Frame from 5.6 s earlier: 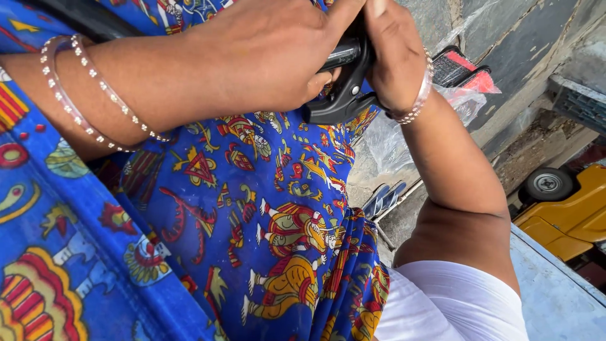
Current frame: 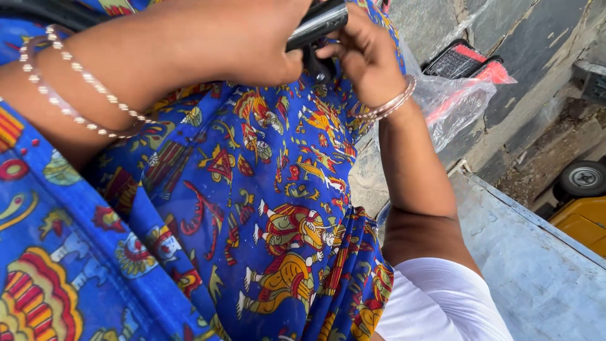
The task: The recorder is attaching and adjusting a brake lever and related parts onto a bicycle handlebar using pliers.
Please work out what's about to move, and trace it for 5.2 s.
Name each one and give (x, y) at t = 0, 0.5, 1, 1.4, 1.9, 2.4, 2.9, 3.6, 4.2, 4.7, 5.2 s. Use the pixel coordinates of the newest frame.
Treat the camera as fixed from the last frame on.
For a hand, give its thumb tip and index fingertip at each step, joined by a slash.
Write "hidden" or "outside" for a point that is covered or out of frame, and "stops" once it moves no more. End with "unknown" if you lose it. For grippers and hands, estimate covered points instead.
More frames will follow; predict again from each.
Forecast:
black bicycle handlebar: (80, 15) (88, 16) (97, 17) (103, 24) (104, 27) (112, 29) (107, 18) (86, 23) (67, 13) (61, 17) (54, 20)
black brake lever: (320, 63) (316, 21) (333, 43) (351, 59) (353, 57) (352, 62) (340, 59) (337, 64) (337, 48) (339, 50) (341, 54)
right hand: (342, 56)/(316, 23) (312, 40)/outside (369, 8)/(353, 5) (363, 46)/outside (349, 32)/(354, 21) (346, 28)/(341, 14) (333, 34)/outside (328, 35)/(329, 14) (336, 13)/(337, 8) unknown

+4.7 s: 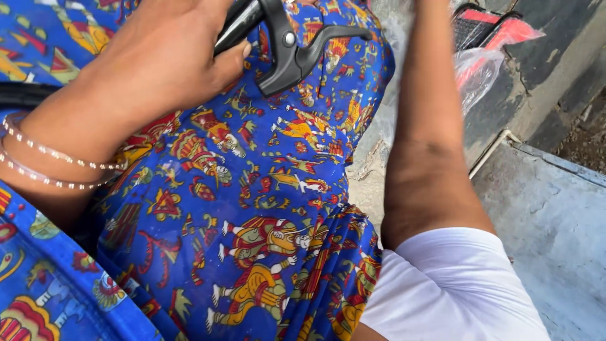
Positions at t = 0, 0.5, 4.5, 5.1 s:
black bicycle handlebar: (33, 95) (21, 100) (51, 90) (59, 91)
black brake lever: (291, 50) (283, 54) hidden (326, 65)

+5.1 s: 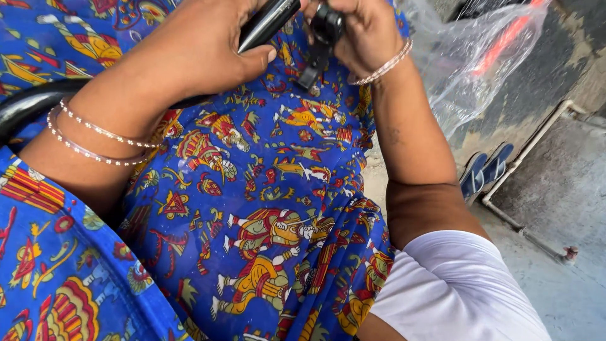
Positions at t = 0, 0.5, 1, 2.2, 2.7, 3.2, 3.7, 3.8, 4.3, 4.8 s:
black bicycle handlebar: (59, 93) (48, 83) (89, 89) (105, 97) (121, 100) (130, 107) (136, 116) (139, 117) (148, 127) (153, 129)
black brake lever: (321, 45) (303, 36) (360, 49) (319, 56) (326, 73) (322, 75) (320, 104) (319, 105) (312, 118) (310, 116)
left hand: (272, 56)/(280, 4) (257, 63)/(249, 29) (267, 85)/(260, 43) (271, 96)/(249, 67) (270, 89)/(248, 66) (270, 95)/(249, 76) (272, 112)/(255, 99) (268, 110)/(254, 100) (256, 112)/(256, 98) (255, 111)/(256, 97)
right hand: (324, 11)/(312, 9) (296, 47)/(288, 23) outside/(325, 3) (323, 48)/(313, 6) (315, 53)/(308, 36) (310, 60)/(294, 14) (323, 100)/(310, 63) (310, 79)/(295, 60) (303, 21)/(273, 36) (292, 6)/(268, 41)

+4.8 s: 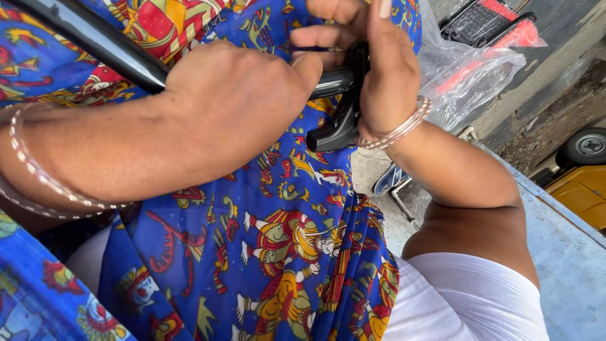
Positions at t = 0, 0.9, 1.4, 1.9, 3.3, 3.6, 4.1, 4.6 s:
black bicycle handlebar: (137, 66) (145, 62) (137, 60) (133, 59) (130, 62) (130, 69) (135, 74) (107, 70)
black brake lever: (347, 114) (338, 103) (322, 101) (350, 92) (361, 115) (357, 114) (356, 115) (351, 104)
left hand: (281, 87)/(286, 70) (291, 66)/(292, 38) (262, 85)/(279, 50) (276, 75)/(283, 59) (276, 79)/(282, 49) (274, 81)/(286, 51) (271, 85)/(282, 50) (303, 95)/outside
right hand: outside/(319, 9) outside/(325, 3) outside/(321, 5) (386, 33)/outside (381, 17)/outside (368, 20)/outside (354, 31)/(299, 15) outside

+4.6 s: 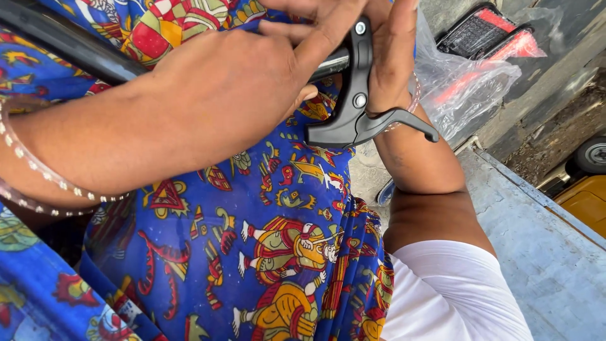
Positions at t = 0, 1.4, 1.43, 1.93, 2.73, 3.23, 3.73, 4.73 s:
black bicycle handlebar: (116, 68) (124, 71) (127, 67) (110, 60) (108, 16) (115, 3) outside outside
black brake lever: (355, 109) (361, 127) (362, 126) (352, 118) (368, 80) (380, 73) (374, 75) (407, 78)
left hand: (308, 99)/outside (297, 83)/(378, 13) (301, 82)/(380, 11) (296, 80)/outside (335, 46)/outside (329, 57)/outside (329, 56)/outside (350, 47)/outside
right hand: outside/(328, 0) (362, 29)/(320, 28) (366, 32)/(323, 27) (356, 42)/(347, 18) outside unknown

